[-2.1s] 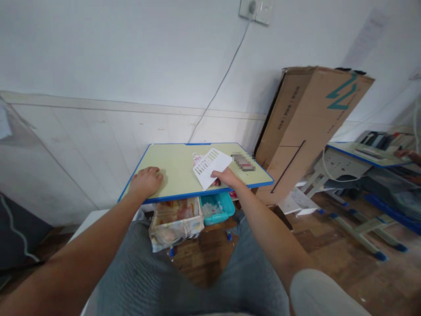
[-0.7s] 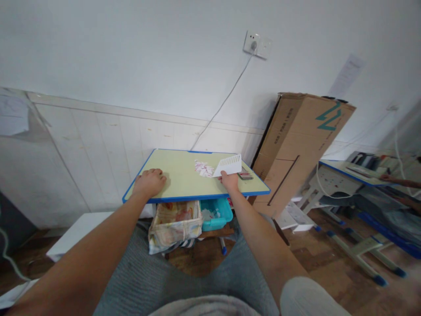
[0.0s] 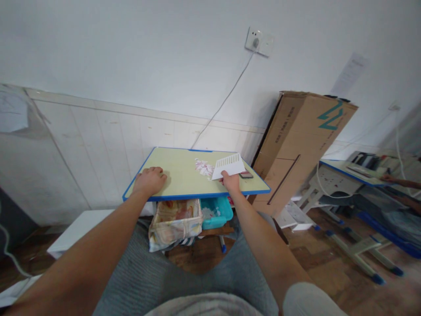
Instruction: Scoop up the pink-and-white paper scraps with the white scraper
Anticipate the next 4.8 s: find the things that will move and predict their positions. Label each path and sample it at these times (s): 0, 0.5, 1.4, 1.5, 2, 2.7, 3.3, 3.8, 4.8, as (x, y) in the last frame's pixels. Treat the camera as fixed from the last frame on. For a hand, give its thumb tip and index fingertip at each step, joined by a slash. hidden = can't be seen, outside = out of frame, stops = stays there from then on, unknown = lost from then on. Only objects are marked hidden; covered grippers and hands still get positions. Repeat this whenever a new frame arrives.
white slotted scraper: (229, 166) (225, 165) (224, 165) (224, 165) (225, 164) (226, 163) (204, 153) stops
left hand: (163, 175)/(161, 173) (163, 174)/(161, 173) (163, 175)/(161, 173) (163, 175)/(161, 174) (163, 174)/(161, 174) (164, 172)/(162, 173) (181, 160)/(181, 160) stops

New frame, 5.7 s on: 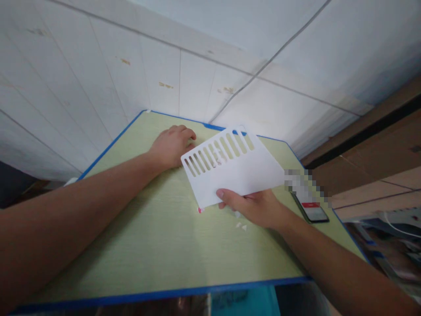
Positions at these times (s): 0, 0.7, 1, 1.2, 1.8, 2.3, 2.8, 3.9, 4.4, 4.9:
white slotted scraper: (229, 168) (266, 207) (269, 209) (277, 210) (279, 227) (306, 210) (300, 207) (292, 198) stops
small pink-tipped paper scrap: (201, 210) (214, 243) (221, 254) (230, 263) (245, 291) hidden hidden hidden hidden hidden
right hand: (211, 195)/(222, 203) (238, 229)/(244, 254) (245, 232)/(248, 256) (251, 230)/(256, 254) (260, 242)/(274, 272) (277, 219)/(282, 241) (272, 214)/(277, 241) (262, 204)/(263, 224) (267, 211)/(266, 231) (265, 207)/(263, 227)

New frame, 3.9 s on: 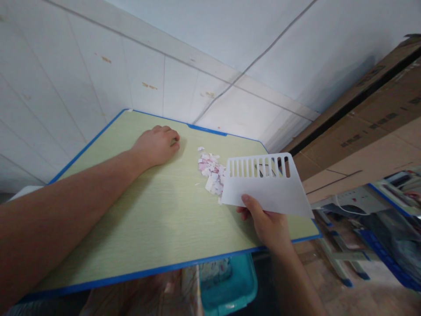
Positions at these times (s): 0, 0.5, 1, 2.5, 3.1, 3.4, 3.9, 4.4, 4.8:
white slotted scraper: (263, 184) (266, 187) (265, 186) (251, 195) (249, 201) (268, 185) (262, 184) (258, 188) (250, 195)
small white paper scrap: (220, 201) (220, 201) (220, 207) (224, 243) (231, 256) hidden hidden hidden hidden
small white paper scrap: hidden hidden hidden hidden hidden hidden (224, 209) (226, 224) (231, 244)
right hand: (241, 192)/(242, 209) (245, 198)/(245, 215) (243, 195)/(243, 212) (239, 211)/(249, 225) (240, 217)/(247, 222) (249, 193)/(252, 206) (243, 193)/(248, 210) (243, 203)/(248, 214) (243, 210)/(249, 215)

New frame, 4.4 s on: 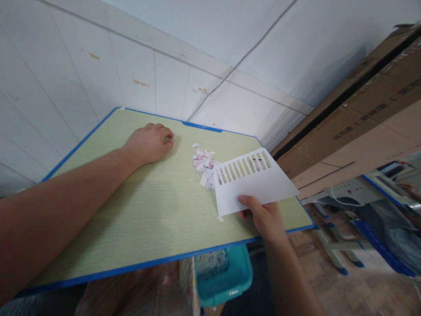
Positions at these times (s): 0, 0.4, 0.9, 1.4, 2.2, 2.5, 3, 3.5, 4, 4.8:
white slotted scraper: (251, 182) (244, 189) (241, 193) (252, 173) (227, 142) (206, 144) (201, 141) (242, 150) (223, 151) (218, 150)
pile of pink-and-white paper scraps: (205, 166) (205, 166) (205, 166) (205, 166) (205, 166) (197, 172) (205, 174) (202, 169) (191, 169) (200, 171)
small white paper scrap: (220, 219) (225, 237) hidden hidden hidden hidden hidden hidden hidden hidden
left hand: (170, 140)/(171, 139) (169, 140)/(167, 137) (169, 142)/(163, 136) (169, 144)/(164, 136) (165, 144)/(160, 138) (152, 137)/(152, 133) (145, 135)/(150, 132) stops
right hand: (236, 197)/(242, 208) (237, 204)/(243, 208) (237, 211)/(240, 207) (233, 185)/(237, 202) (225, 151)/(229, 145) (210, 155)/(210, 152) (195, 152)/(199, 155) (232, 160)/(236, 166) (210, 161)/(214, 167) (206, 165)/(212, 170)

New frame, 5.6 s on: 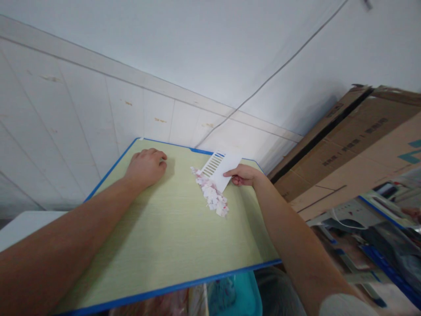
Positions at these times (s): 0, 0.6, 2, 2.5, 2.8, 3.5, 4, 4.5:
white slotted scraper: (220, 169) (215, 173) (238, 189) (239, 199) (244, 214) (236, 221) (240, 226) (237, 229)
pile of pink-and-white paper scraps: (211, 192) (203, 199) (204, 192) stops
left hand: (162, 162)/(165, 161) (160, 161)/(165, 159) (159, 160)/(165, 156) (165, 161)/(170, 161) (166, 162)/(171, 161) (172, 166)/(171, 156) (168, 164)/(161, 158) (174, 176)/(168, 165)
right hand: (221, 178)/(225, 174) (209, 184)/(214, 190) (222, 203)/(225, 214) (220, 212)/(224, 233) (224, 227)/(239, 256) (217, 241)/(228, 268) (220, 250)/(229, 264) (219, 254)/(221, 236)

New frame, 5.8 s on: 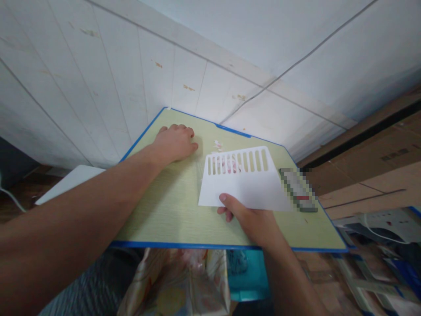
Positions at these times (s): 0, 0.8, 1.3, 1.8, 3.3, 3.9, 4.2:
white slotted scraper: (241, 179) (239, 161) (252, 186) hidden (265, 152) (262, 152) (272, 169)
pile of pink-and-white paper scraps: (226, 162) (226, 162) (226, 162) (226, 162) hidden (229, 177) (230, 174)
right hand: (220, 194)/(224, 216) (220, 177)/(223, 194) (229, 197)/(233, 218) unknown

